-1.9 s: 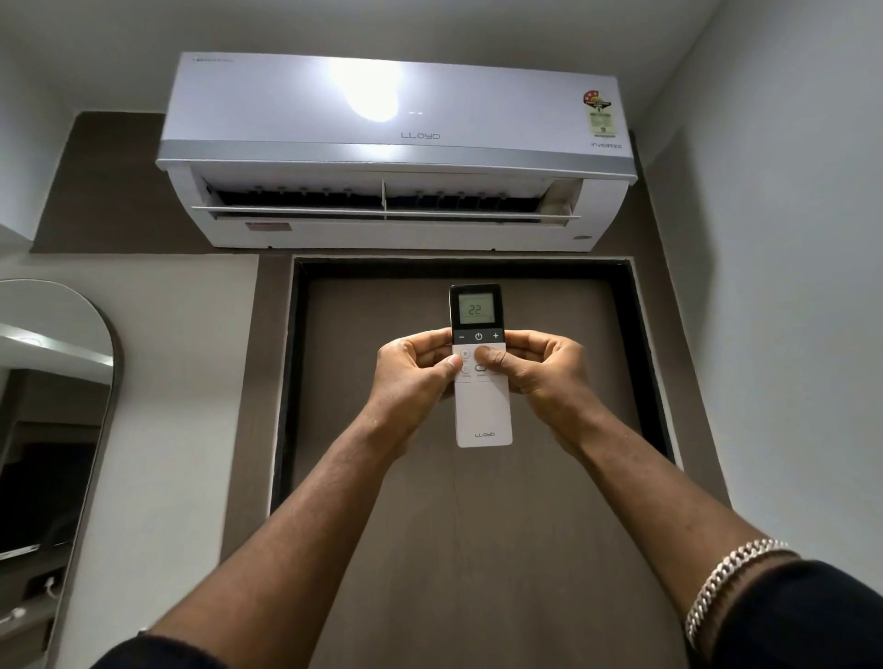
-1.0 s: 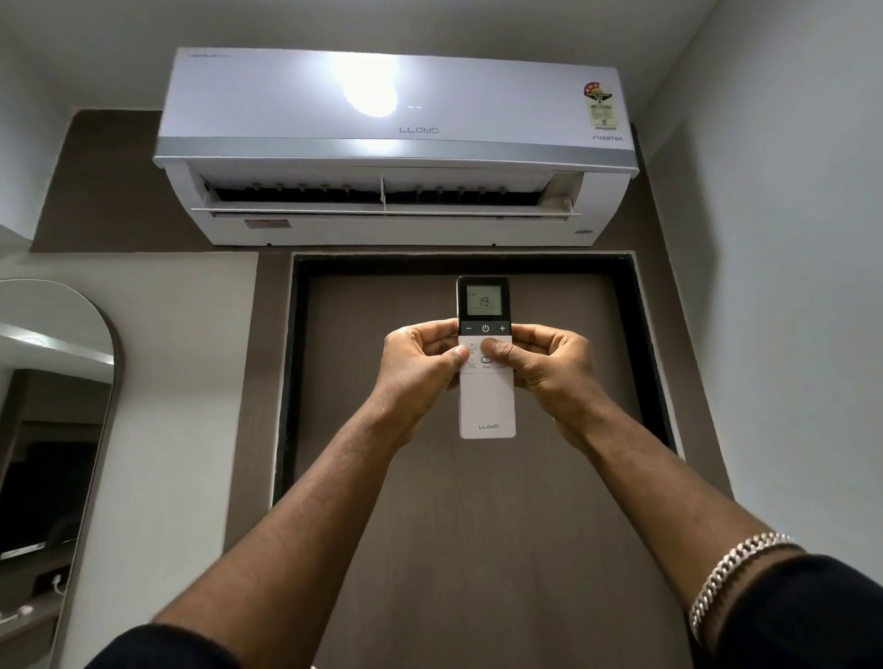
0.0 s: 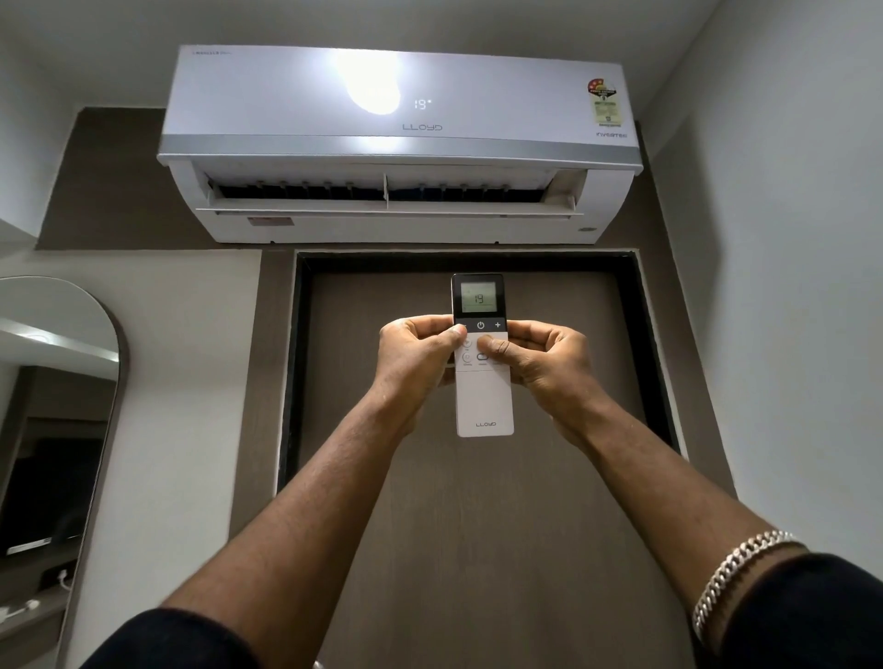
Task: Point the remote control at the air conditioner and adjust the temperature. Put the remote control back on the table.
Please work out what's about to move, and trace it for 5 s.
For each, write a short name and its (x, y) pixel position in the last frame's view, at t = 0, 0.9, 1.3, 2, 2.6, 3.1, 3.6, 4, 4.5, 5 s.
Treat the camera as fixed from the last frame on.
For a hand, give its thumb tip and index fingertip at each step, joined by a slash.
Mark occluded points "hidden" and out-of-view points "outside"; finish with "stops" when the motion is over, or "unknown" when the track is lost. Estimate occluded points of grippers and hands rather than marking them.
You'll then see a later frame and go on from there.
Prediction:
white air conditioner remote with black top: (481, 355) (479, 357) (476, 360) (472, 367) (475, 366) (472, 371) (472, 371) (478, 380) (514, 433) outside
left hand: (461, 325)/(462, 325) (457, 324)/(456, 325) (454, 327)/(453, 329) (448, 334)/(446, 337) (451, 330)/(452, 338) (447, 337)/(450, 345) (445, 335)/(448, 347) (452, 347)/(455, 354) (502, 415)/(504, 407) outside
right hand: (483, 343)/(488, 327) (497, 323)/(491, 333) (494, 326)/(487, 335) (490, 334)/(482, 343) (493, 336)/(486, 342) (490, 340)/(482, 345) (490, 341)/(483, 347) (496, 349)/(488, 356) (543, 421)/(530, 424) outside

